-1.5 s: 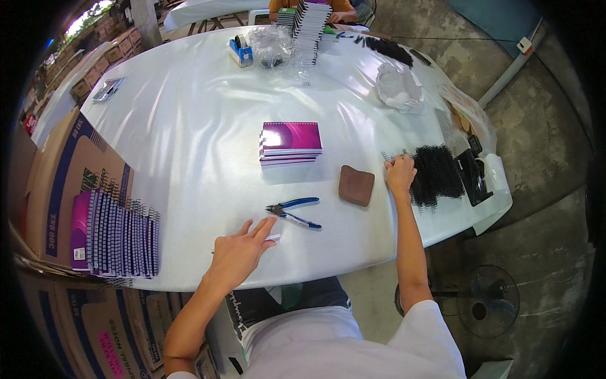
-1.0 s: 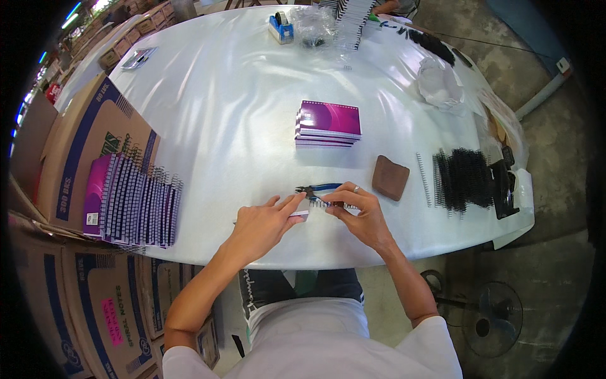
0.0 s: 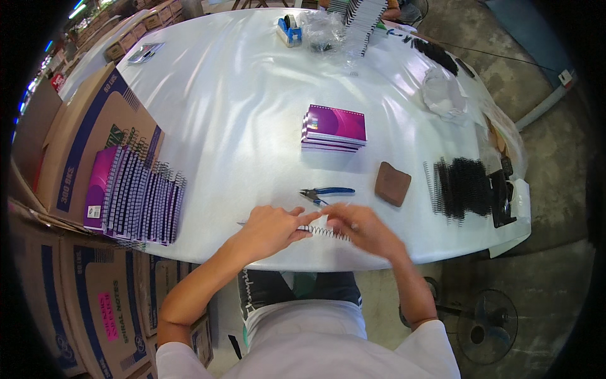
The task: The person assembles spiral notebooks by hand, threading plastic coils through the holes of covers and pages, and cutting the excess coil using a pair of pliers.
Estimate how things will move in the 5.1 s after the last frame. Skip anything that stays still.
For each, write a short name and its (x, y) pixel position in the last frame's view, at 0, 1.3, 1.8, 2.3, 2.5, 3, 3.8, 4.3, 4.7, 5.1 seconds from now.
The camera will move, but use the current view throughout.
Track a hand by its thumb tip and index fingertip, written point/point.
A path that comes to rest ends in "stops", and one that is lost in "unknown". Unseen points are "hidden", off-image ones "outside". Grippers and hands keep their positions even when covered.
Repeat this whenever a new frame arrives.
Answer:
blue-handled pliers: (320, 194) (320, 194) (320, 194) (320, 194) (320, 194) (320, 194) (281, 224) (311, 193) (326, 195) (326, 195)
brown rubber pad: (392, 184) (328, 199) (310, 195) (292, 190) (286, 188) (364, 179) (384, 186) stops
purple notebook: (282, 227) (290, 211) (289, 205) (284, 205) (287, 205) (288, 201) (273, 185) (184, 157) (113, 172) (84, 163)
black spiral coil: (327, 233) (331, 221) (320, 207) (299, 204) (299, 201) (297, 190) (281, 181) (207, 154) (131, 163) (92, 128)
left hand: (309, 237)/(317, 214) (291, 220)/(285, 184) (286, 209)/(272, 156) (280, 207)/(250, 157) (278, 206)/(249, 157) (273, 198)/(271, 177) (276, 206)/(264, 178) (189, 199)/(171, 153) (102, 239)/(89, 165) (41, 235)/(30, 195)
right hand: (338, 228)/(330, 210) (344, 216)/(322, 202) (336, 209)/(313, 193) (317, 203)/(299, 190) (311, 202)/(291, 187) (373, 209)/(366, 179) (295, 237)/(287, 215) (322, 204)/(315, 188) (237, 194)/(234, 144) (106, 159)/(93, 151)

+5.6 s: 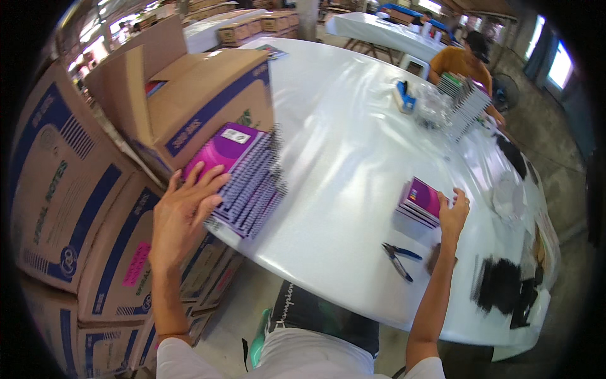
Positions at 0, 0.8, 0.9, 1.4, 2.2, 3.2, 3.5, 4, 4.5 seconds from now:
brown rubber pad: (435, 259) (435, 259) (435, 259) (435, 259) (435, 259) (441, 257) (398, 265) (384, 261) (369, 245)
purple notebook: (426, 198) (370, 260) (369, 259) (372, 260) (367, 257) (356, 265) (363, 264) (362, 263) (359, 258)
black spiral coil: hidden hidden hidden (475, 263) (403, 265) (392, 289) (399, 286) (386, 271) (377, 263)
left hand: (224, 201)/(222, 175) (375, 264)/(389, 237) (374, 265)/(388, 240) (378, 265)/(390, 241) (379, 266)/(385, 242) (370, 286)/(389, 259) (369, 279)/(386, 235) (363, 272)/(379, 226) (355, 261)/(367, 210)
right hand: (439, 195)/(450, 194) (371, 268)/(374, 259) (373, 269)/(379, 255) (472, 265)/(478, 263) (397, 266)/(396, 259) (432, 277)/(434, 256) (408, 273)/(393, 264) (400, 269)/(382, 260) (387, 253)/(373, 246)

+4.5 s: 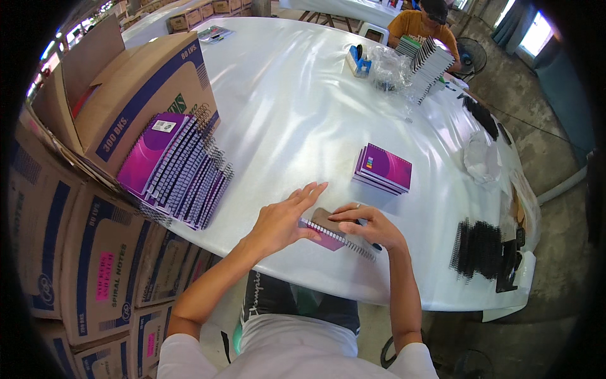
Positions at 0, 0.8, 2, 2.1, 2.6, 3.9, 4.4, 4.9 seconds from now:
blue-handled pliers: (375, 245) hidden (322, 240) (321, 239) (333, 228) (359, 228) stops
brown rubber pad: (329, 222) (315, 217) (423, 225) stops
purple notebook: (320, 236) (319, 231) (309, 198) (307, 199) (279, 178) (152, 144) stops
purple notebook: (386, 166) (386, 166) (386, 166) (386, 166) (386, 166) (386, 183) (331, 243) (334, 240)
black spiral coil: (341, 240) (329, 230) (317, 202) (317, 203) (301, 187) (170, 148) stops
left hand: (317, 239)/(323, 183) (310, 233)/(289, 173) (307, 223)/(309, 193) (307, 223)/(310, 193) (258, 209)/(289, 174) (330, 224)/(344, 180) (339, 247)/(351, 226) (337, 244)/(350, 223)
right hand: (349, 229)/(335, 222) (332, 219)/(321, 214) (322, 255)/(322, 235) (322, 254)/(321, 234) (337, 238)/(330, 223) (399, 197)/(404, 198) (427, 226)/(431, 222) (454, 223)/(456, 224)

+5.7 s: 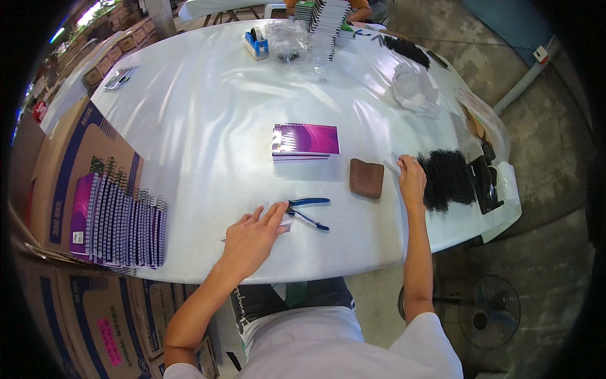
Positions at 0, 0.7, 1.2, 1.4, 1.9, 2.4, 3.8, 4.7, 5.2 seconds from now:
brown rubber pad: (366, 178) (366, 178) (366, 178) (366, 178) (366, 178) (304, 231) (277, 208) (258, 206) (342, 192)
purple notebook: (275, 227) (270, 224) (262, 228) (261, 228) (263, 239) (266, 240) (268, 223) (269, 223) (243, 198)
black spiral coil: (399, 162) (311, 216) (307, 217) (309, 218) (321, 252) (324, 245) (290, 214) (277, 217) (257, 202)
left hand: (285, 229)/(283, 203) (287, 229)/(286, 202) (287, 228)/(294, 204) (285, 229)/(291, 208) (284, 250)/(293, 232) (277, 248)/(277, 198) (264, 230)/(234, 174) (256, 226)/(231, 186) (250, 224)/(240, 194)
right hand: (401, 163)/(401, 161) (307, 217)/(299, 215) (306, 226)/(306, 216) (305, 226)/(306, 217) (325, 226)/(314, 211) (338, 236)/(313, 221) (297, 219)/(276, 210) (281, 217)/(265, 199) (311, 217)/(306, 194)

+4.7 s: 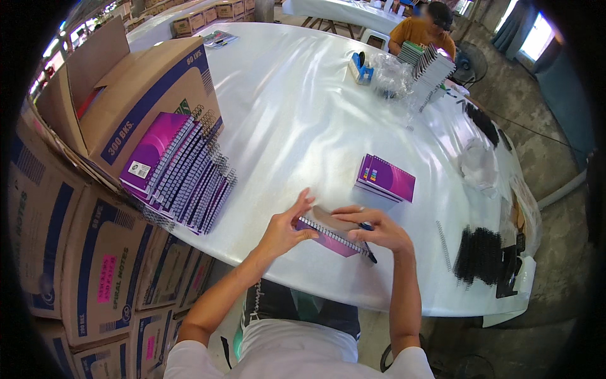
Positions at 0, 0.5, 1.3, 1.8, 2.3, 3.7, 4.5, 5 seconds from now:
blue-handled pliers: (368, 248) (360, 231) (323, 253) (352, 230) (360, 230) stops
brown rubber pad: (334, 221) (403, 235) stops
purple notebook: (329, 239) (315, 207) (314, 208) (157, 138) (157, 126) (158, 148) stops
purple notebook: (390, 178) (390, 178) (390, 178) (390, 178) (390, 178) (400, 177) (405, 181) (340, 247)
black spiral coil: (334, 236) (323, 215) (325, 211) (157, 135) (162, 144) (178, 154) stops
left hand: (319, 237)/(310, 192) (313, 233)/(318, 203) (300, 231)/(318, 200) (149, 170)/(149, 123) (101, 152)/(90, 107) (227, 210)/(230, 185) (219, 168)/(233, 146) (299, 254)/(294, 192)
right hand: (351, 238)/(340, 217) (365, 248)/(370, 226) (329, 256)/(317, 247) (353, 234)/(354, 216) (187, 142)/(164, 119) (408, 183)/(415, 185) (417, 191)/(426, 188) (351, 254)/(361, 248)

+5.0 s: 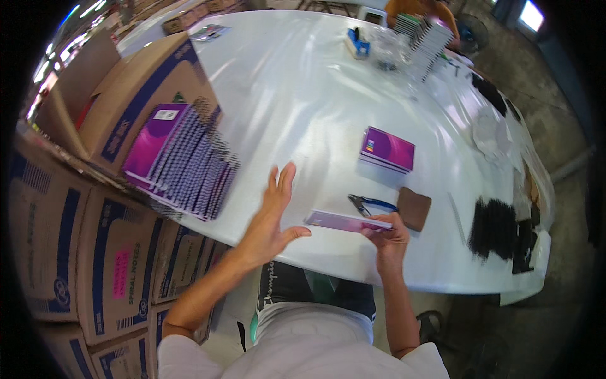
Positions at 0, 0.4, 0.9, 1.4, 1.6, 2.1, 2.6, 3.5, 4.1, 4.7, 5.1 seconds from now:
brown rubber pad: (413, 208) (413, 208) (413, 208) (413, 208) (413, 208) (412, 208) (384, 236) (369, 228) (356, 216) (412, 205) (432, 213)
purple notebook: (348, 223) (358, 234) (353, 224) (355, 221) (354, 221) (344, 239) (345, 236) (346, 229) (341, 226) (344, 227) (319, 201)
black spiral coil: (456, 221) (456, 221) (454, 210) (400, 223) (391, 225) (393, 258) (393, 254) (377, 239) (355, 231) (350, 223) (328, 184)
left hand: (307, 231)/(297, 167) (356, 238)/(365, 197) (363, 232)/(371, 205) (365, 227)/(372, 202) (362, 225)/(370, 201) (358, 257)/(369, 241) (353, 250)/(367, 202) (344, 231)/(356, 179) (334, 230)/(325, 167) (331, 222)/(338, 189) (310, 202)/(310, 178)
right hand: (361, 230)/(371, 224) (352, 241)/(357, 230) (440, 207)/(442, 200) (381, 229)/(385, 221) (381, 232)/(383, 224) (401, 233)/(406, 215) (396, 242)/(381, 235) (386, 234)/(369, 222) (373, 221)/(357, 212) (416, 218)/(417, 206) (376, 206)/(373, 189)

